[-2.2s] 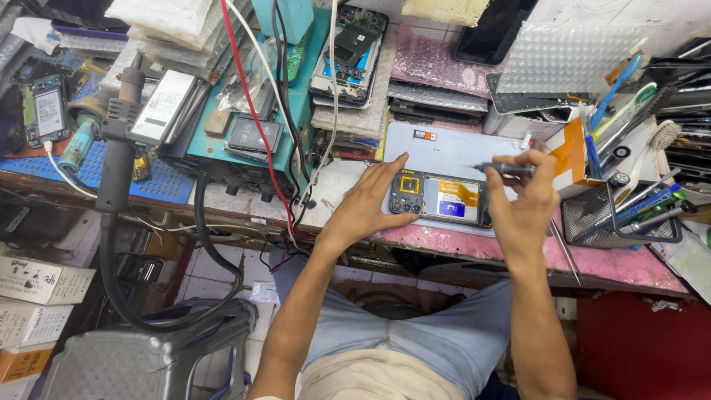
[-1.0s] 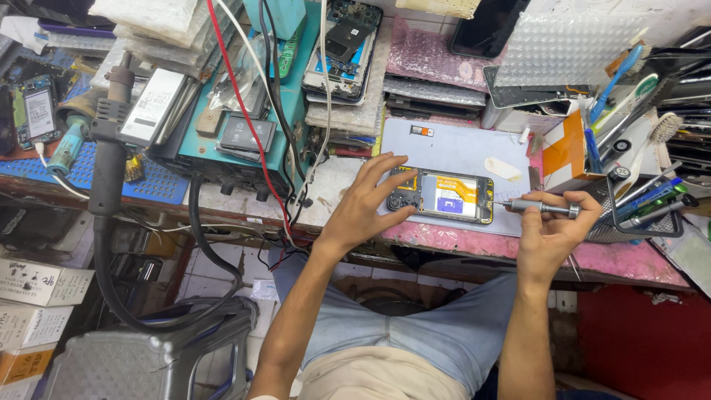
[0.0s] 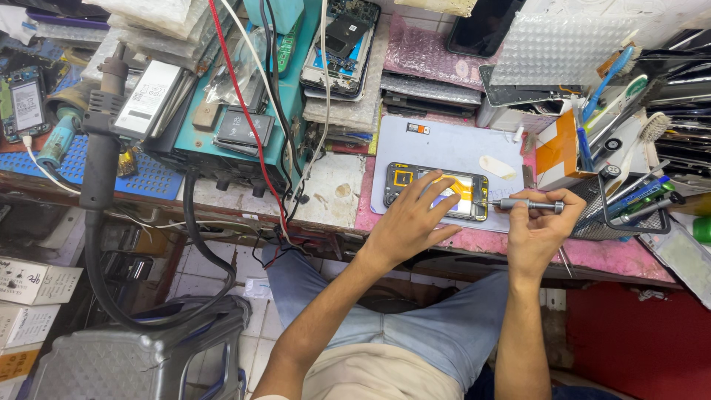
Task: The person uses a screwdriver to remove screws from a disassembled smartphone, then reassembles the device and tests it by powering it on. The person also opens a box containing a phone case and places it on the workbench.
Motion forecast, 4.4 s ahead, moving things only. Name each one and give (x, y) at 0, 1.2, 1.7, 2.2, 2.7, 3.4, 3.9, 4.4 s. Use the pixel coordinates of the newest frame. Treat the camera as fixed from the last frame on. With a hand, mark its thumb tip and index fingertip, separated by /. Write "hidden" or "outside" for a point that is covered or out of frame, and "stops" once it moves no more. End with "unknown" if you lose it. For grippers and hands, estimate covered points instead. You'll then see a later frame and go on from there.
silver precision screwdriver: (528, 204) (522, 198) (501, 191) (498, 195) (493, 189) (494, 182) (508, 190) (501, 188)
left hand: (457, 230)/(456, 197) (451, 234)/(451, 217) (390, 193)/(391, 168) (391, 198)/(402, 175) (388, 200)/(399, 189) (400, 215)/(385, 132) (397, 218)/(385, 136) (399, 215)/(389, 137)
right hand: (520, 201)/(547, 198) (505, 198)/(531, 186) (497, 190)/(505, 175) (488, 203)/(499, 182) (481, 197)/(500, 174) (478, 191)/(496, 169) (493, 195)/(513, 175) (487, 197)/(504, 175)

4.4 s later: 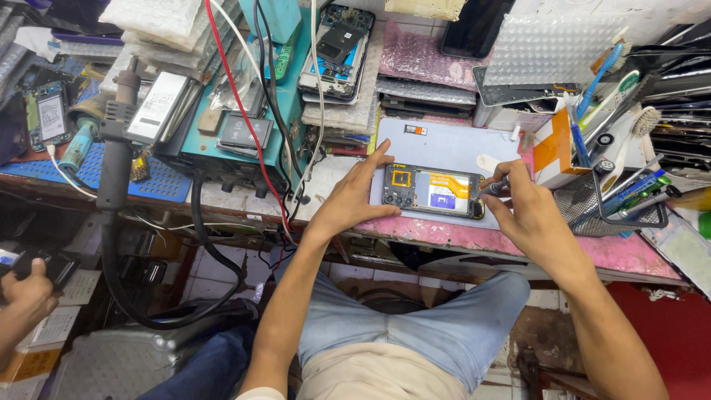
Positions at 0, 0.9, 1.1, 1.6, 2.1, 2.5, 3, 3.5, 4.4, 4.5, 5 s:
silver precision screwdriver: (495, 188) (447, 142) (450, 140) (513, 192) (520, 199) (519, 199) (519, 199) (520, 201) (529, 206) (530, 210) (522, 210)
left hand: (397, 217)/(385, 140) (395, 217)/(385, 142) (394, 217)/(386, 143) (396, 216)/(390, 147) (462, 211)/(462, 195) (465, 207)/(463, 198) (464, 207)/(462, 199) (464, 207)/(461, 197) (472, 223)/(462, 200) stops
right hand: (482, 197)/(498, 174) (446, 148)/(460, 137) (449, 146)/(463, 136) (503, 193)/(534, 184) (513, 197)/(543, 193) (510, 196)/(540, 191) (512, 197)/(541, 194) (512, 198)/(541, 195) (519, 204)/(553, 194) (519, 208)/(553, 198) (513, 212)/(545, 202)

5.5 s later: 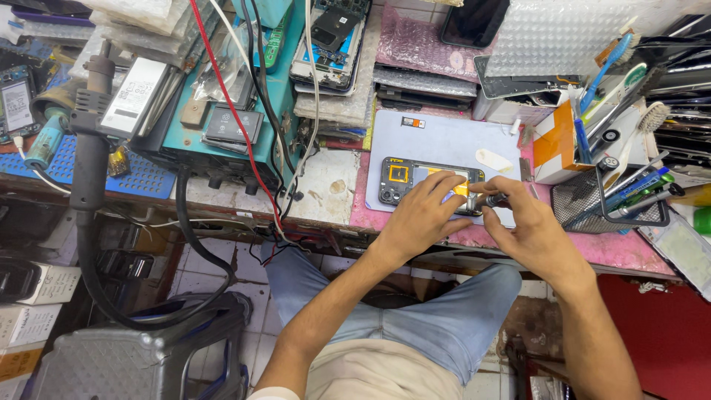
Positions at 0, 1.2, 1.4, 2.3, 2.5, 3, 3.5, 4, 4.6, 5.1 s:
silver precision screwdriver: (493, 200) (488, 206) (494, 202) (514, 184) (515, 178) (531, 185) stops
left hand: (467, 223)/(464, 195) (467, 224)/(462, 198) (466, 222)/(464, 194) (386, 204)/(382, 186) (383, 209)/(381, 187) (381, 210)/(381, 196) (382, 210)/(380, 198) (382, 209)/(380, 191) (383, 207)/(379, 190) (385, 203)/(380, 188)
right hand: (486, 211)/(497, 180) (495, 204)/(494, 176) (488, 208)/(494, 181) (504, 194)/(523, 155) (507, 189)/(524, 169) (410, 215)/(408, 193) (401, 211)/(396, 195) (404, 208)/(406, 187) (399, 211)/(410, 191) (399, 208)/(407, 182)

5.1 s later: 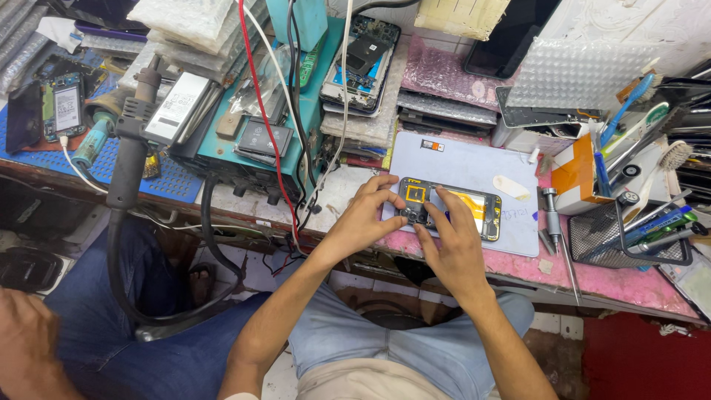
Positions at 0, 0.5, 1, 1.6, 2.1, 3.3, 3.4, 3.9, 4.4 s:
left hand: (404, 222)/(400, 208) (402, 221)/(399, 208) (403, 221)/(402, 208) (406, 221)/(403, 211) (403, 228)/(405, 210) (399, 231)/(401, 188) (399, 231)/(401, 189) (402, 231)/(402, 211) (401, 232)/(401, 210)
right hand: (417, 229)/(427, 204) (423, 225)/(431, 206) (423, 226)/(431, 206) (423, 224)/(433, 209) (424, 227)/(424, 213) (429, 236)/(408, 217) (429, 237)/(407, 217) (426, 233)/(405, 217) (421, 238)/(415, 216)

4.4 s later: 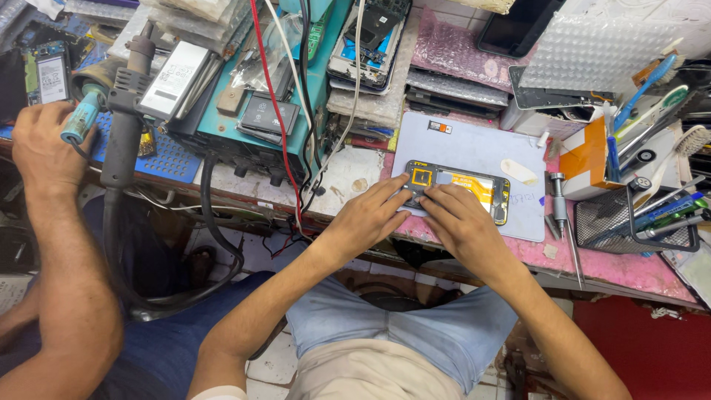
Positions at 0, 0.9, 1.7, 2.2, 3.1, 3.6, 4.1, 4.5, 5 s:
left hand: (407, 216)/(408, 193) (406, 216)/(410, 198) (410, 217)/(420, 201) (416, 216)/(422, 181) (417, 217)/(423, 197) (419, 216)/(423, 198) (419, 216)/(422, 197) (420, 215)/(412, 200) (424, 216)/(426, 169)
right hand: (428, 223)/(423, 201) (427, 231)/(419, 203) (425, 223)/(430, 204) (426, 222)/(441, 200) (421, 222)/(433, 199) (424, 222)/(435, 200) (424, 222)/(437, 200) (426, 222)/(435, 210) (429, 224)/(438, 209)

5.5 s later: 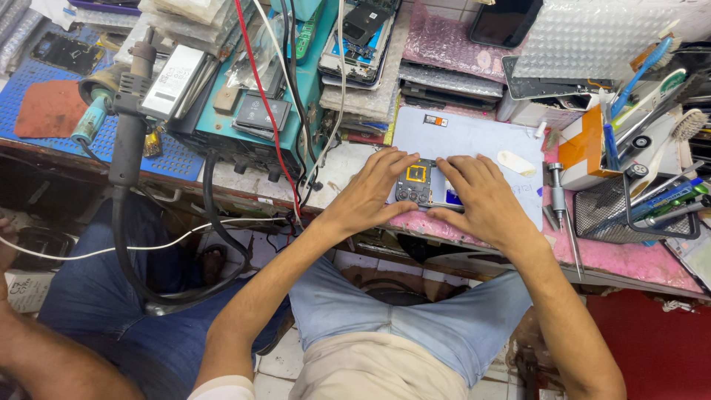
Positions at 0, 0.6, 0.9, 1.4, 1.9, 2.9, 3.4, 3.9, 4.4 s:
black smartphone with back cover removed: (447, 186) (509, 155) (503, 153) (501, 153) (513, 155) (503, 156) (503, 157) (481, 157) (452, 144)
left hand: (415, 209)/(414, 153) (413, 201)/(409, 150) (415, 199)/(411, 150) (426, 198)/(426, 156) (475, 204)/(485, 167) (476, 225)/(482, 181) (474, 233)/(485, 199) (450, 111)/(509, 116) (410, 102)/(484, 109)
right hand: (430, 214)/(441, 159) (542, 156)/(497, 127) (532, 159)/(489, 133) (537, 152)/(486, 128) (553, 157)/(506, 137) (545, 152)/(499, 136) (545, 153)/(488, 131) (521, 147)/(491, 133) (436, 198)/(451, 177)

